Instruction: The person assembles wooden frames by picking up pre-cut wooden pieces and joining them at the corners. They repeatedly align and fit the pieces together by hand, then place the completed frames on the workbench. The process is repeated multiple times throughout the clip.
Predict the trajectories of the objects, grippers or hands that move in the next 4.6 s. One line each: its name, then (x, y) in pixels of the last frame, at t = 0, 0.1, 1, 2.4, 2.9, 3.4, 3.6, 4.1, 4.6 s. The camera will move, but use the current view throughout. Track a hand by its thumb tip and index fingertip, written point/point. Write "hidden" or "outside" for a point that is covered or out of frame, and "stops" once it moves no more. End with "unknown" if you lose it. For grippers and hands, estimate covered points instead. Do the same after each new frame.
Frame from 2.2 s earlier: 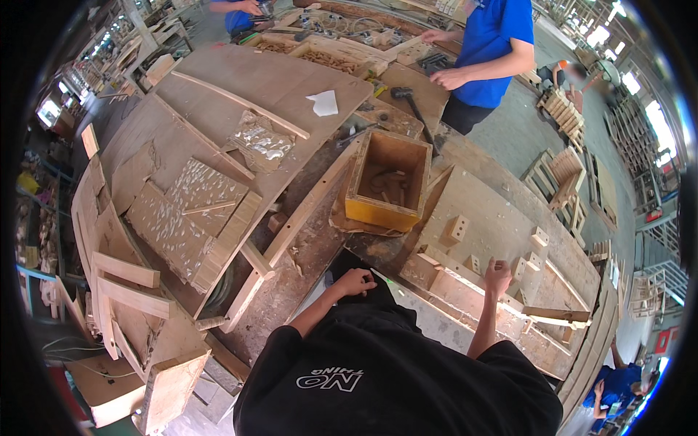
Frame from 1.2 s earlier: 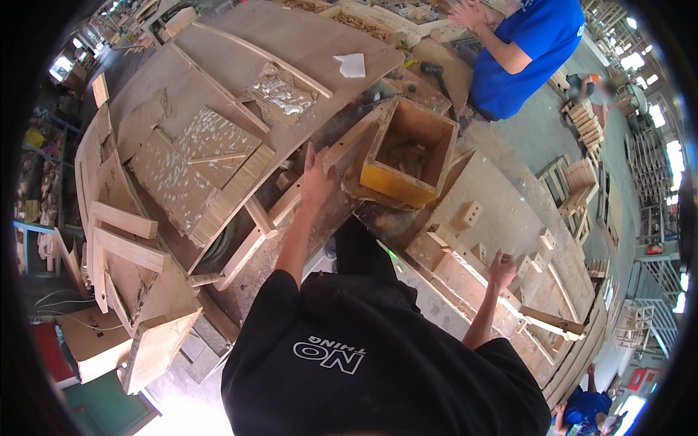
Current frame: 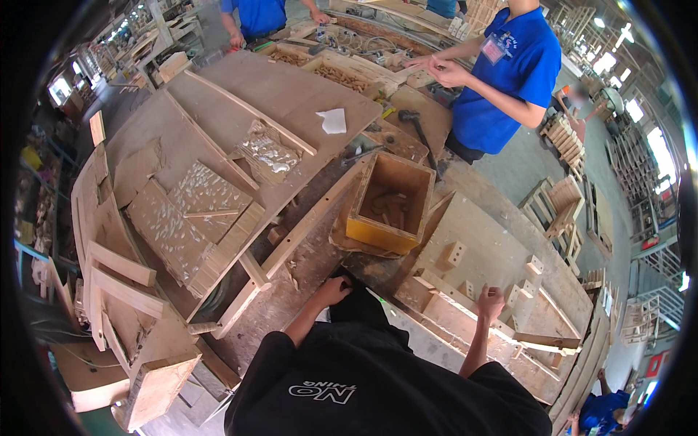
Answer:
L-shaped wooden frame piece: hidden hidden hidden (278, 155) (271, 159) (263, 150) (263, 151) (259, 153) (257, 143)
left hand: (353, 289)/(352, 282) (353, 289)/(351, 283) (353, 286)/(351, 282) (225, 145)/(218, 176) (229, 135)/(213, 158) (222, 113)/(201, 133) (224, 116)/(201, 138) (222, 116)/(198, 136) (220, 104)/(194, 124)

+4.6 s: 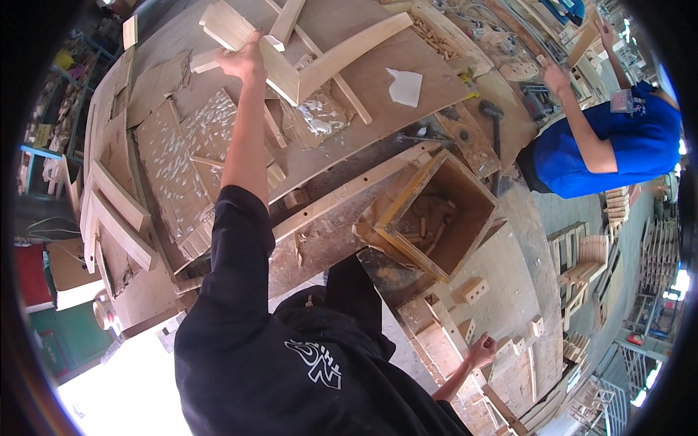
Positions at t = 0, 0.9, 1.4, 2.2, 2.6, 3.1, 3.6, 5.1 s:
L-shaped wooden frame piece: (300, 85) (300, 83) outside (613, 352) (601, 385) (554, 302) (531, 296) (483, 388)
left hand: (263, 28)/(225, 47) (275, 42)/(279, 29) outside (478, 285)/(564, 159) (462, 302)/(529, 242) (251, 160)/(251, 136) (301, 206)/(287, 197) (440, 346)/(456, 346)
right hand: (488, 331)/(486, 337) (489, 332)/(487, 338) (542, 285)/(544, 284) unknown

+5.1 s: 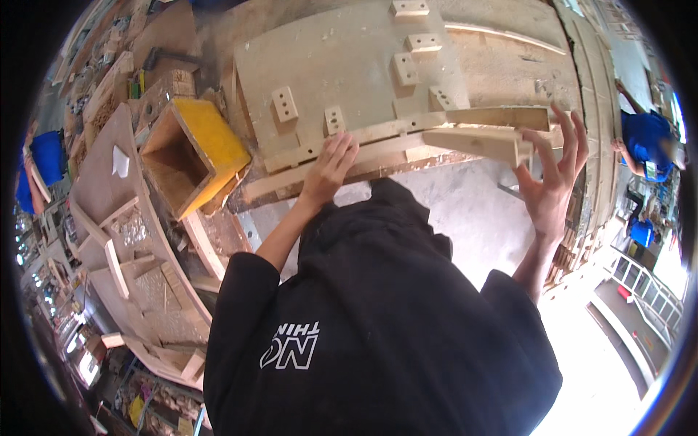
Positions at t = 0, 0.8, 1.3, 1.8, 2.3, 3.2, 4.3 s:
L-shaped wooden frame piece: (425, 140) (429, 146) (427, 146) (430, 147) (424, 148) (423, 156) (530, 51)
left hand: (346, 165)/(355, 145) (346, 165)/(340, 141) (297, 177)/(264, 166) (299, 178)/(267, 167) (299, 179)/(268, 168) (332, 185)/(323, 168) (405, 16)/outside
right hand: (518, 165)/(524, 139) (519, 128)/(562, 132) (525, 127)/(560, 134) (518, 127)/(568, 131) (526, 128)/(571, 131) (539, 168)/(562, 163) (574, 203)/(605, 224)

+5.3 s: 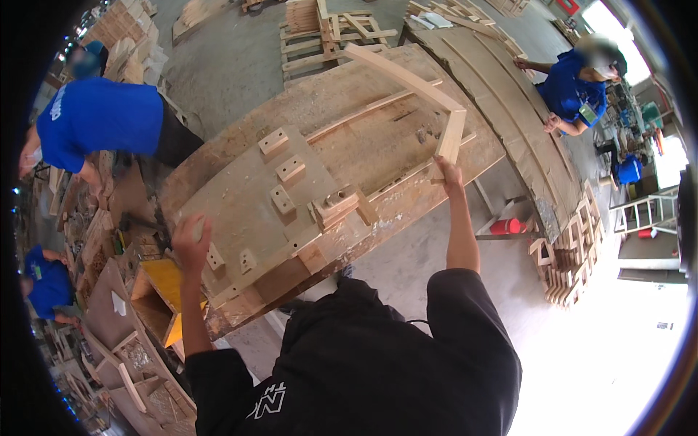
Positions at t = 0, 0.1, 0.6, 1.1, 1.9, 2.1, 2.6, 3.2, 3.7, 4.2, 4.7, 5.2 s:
L-shaped wooden frame piece: (447, 105) (453, 109) (420, 93) hidden hidden hidden hidden hidden hidden hidden hidden hidden
L-shaped wooden frame piece: (121, 367) (121, 367) (121, 367) (121, 367) (92, 363) (78, 347) (126, 284) (184, 231) (300, 285) (331, 237) (315, 247) (318, 245)
left hand: (208, 218)/(202, 213) (194, 246)/(190, 242) (220, 332)/(216, 331) (186, 379)/(181, 379) (167, 398)/(163, 402) (135, 390)/(121, 401) (131, 347)/(104, 329) (151, 312)/(143, 315) (256, 315)/(247, 306) (292, 275)/(285, 269) (247, 302)/(215, 305) (245, 301)/(222, 299)
right hand: (436, 154)/(436, 156) (442, 150)/(443, 152) (435, 184)/(445, 178) (184, 363)/(184, 358) (86, 386)/(84, 375) unknown

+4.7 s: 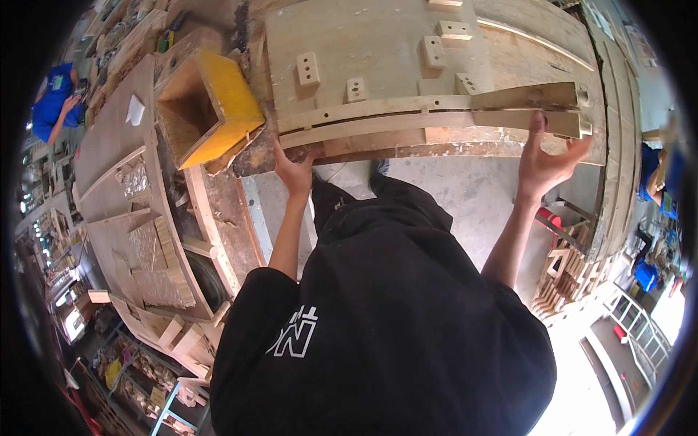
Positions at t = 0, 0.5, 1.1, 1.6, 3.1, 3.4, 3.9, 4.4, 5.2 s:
left hand: (316, 143)/(271, 133) (315, 140)/(289, 127) (316, 141)/(281, 123) (325, 141)/(285, 132) (375, 138)/(364, 93) stops
right hand: (531, 114)/(590, 130) (538, 104)/(583, 123) (532, 101)/(597, 124) (536, 99)/(595, 114) (545, 98)/(600, 111) (545, 98)/(594, 108) (544, 96)/(590, 105) (542, 95)/(589, 104) (540, 99)/(583, 105)

